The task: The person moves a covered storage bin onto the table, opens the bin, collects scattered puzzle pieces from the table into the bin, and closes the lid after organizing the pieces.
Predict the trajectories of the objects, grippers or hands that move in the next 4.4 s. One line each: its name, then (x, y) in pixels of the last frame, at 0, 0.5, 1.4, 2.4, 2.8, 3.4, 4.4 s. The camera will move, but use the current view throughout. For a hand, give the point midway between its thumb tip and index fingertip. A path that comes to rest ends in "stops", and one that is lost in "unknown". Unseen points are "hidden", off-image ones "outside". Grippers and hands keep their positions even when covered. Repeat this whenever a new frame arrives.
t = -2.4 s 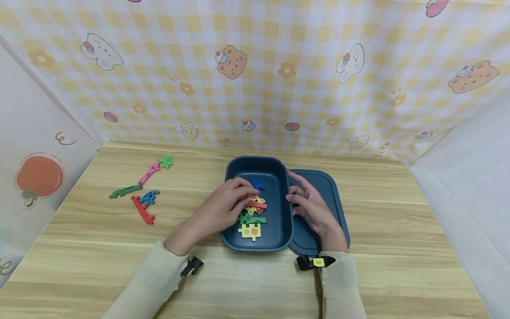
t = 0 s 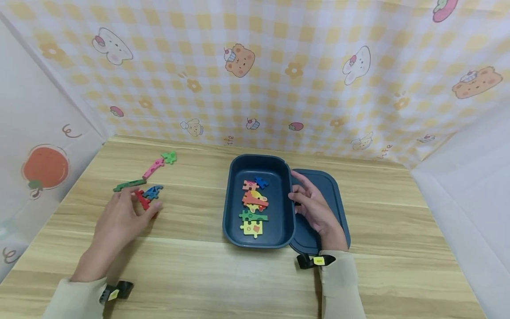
long red puzzle piece: (143, 202) (139, 202) (138, 196) (162, 186) (177, 183) (196, 180) (228, 181)
left hand: (145, 196) (134, 205) (126, 205) (150, 192) (166, 187) (187, 183) (221, 182)

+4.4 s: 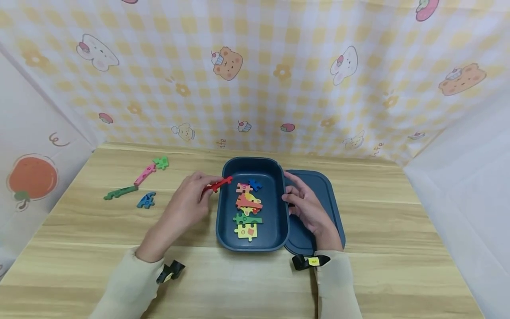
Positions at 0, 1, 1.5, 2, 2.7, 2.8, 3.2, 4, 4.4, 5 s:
long red puzzle piece: (220, 184) (246, 188) (251, 191) (256, 201) (262, 188) stops
left hand: (213, 186) (241, 190) (247, 194) (251, 196) (239, 188) (233, 187) (203, 186) (158, 191) (149, 199) (149, 199)

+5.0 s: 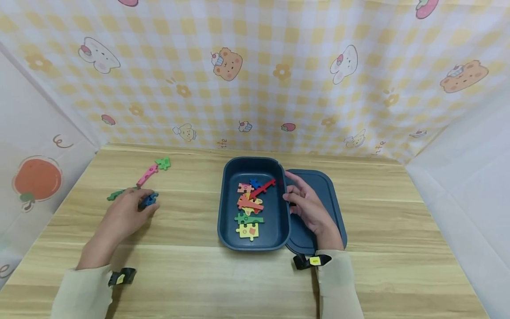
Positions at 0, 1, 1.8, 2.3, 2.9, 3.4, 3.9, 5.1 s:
blue patterned puzzle piece: (149, 199) (153, 199) (165, 193) (171, 192) (184, 192) (199, 188) (215, 185) (244, 191)
left hand: (151, 199) (153, 201) (167, 195) (175, 193) (190, 192) (205, 187) (222, 184) (248, 193)

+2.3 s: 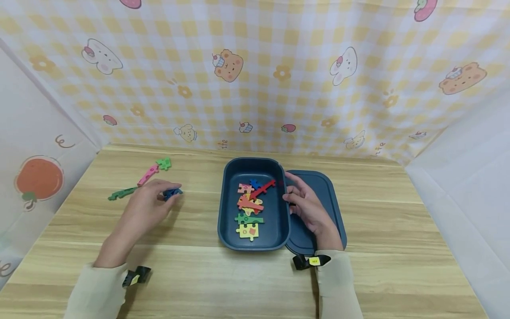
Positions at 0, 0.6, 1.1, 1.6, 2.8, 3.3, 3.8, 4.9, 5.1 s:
blue patterned puzzle piece: (172, 192) (185, 192) (199, 188) (216, 186) (244, 191) (249, 197) (248, 196) (243, 204) (243, 204)
left hand: (176, 193) (191, 192) (205, 187) (222, 184) (248, 193) (252, 198) (253, 194) (148, 183) (132, 185)

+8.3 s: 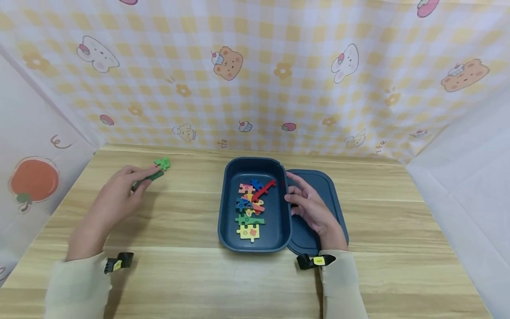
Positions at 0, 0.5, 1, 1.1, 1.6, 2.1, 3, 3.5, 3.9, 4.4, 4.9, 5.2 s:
long dark green puzzle piece: (148, 180) (164, 180) (191, 184) (198, 184) (219, 184) (233, 186) (250, 198) (255, 203) (265, 207) stops
left hand: (150, 176) (168, 179) (194, 184) (200, 184) (222, 183) (237, 187) (250, 197) (254, 196) (245, 188) (213, 168) (170, 162) (158, 165)

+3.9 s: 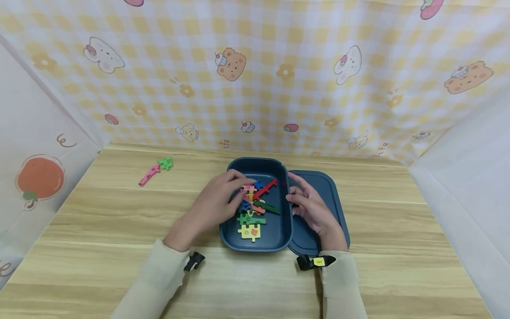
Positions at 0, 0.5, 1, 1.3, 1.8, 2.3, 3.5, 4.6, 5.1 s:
long bright pink puzzle piece: (150, 175) (150, 175) (150, 175) (150, 175) (153, 170) (153, 170) (155, 172) (181, 169) (186, 168)
left hand: (247, 189) (215, 168) (174, 161) (161, 165) (151, 171) (150, 171) (153, 172) (181, 169) (185, 169)

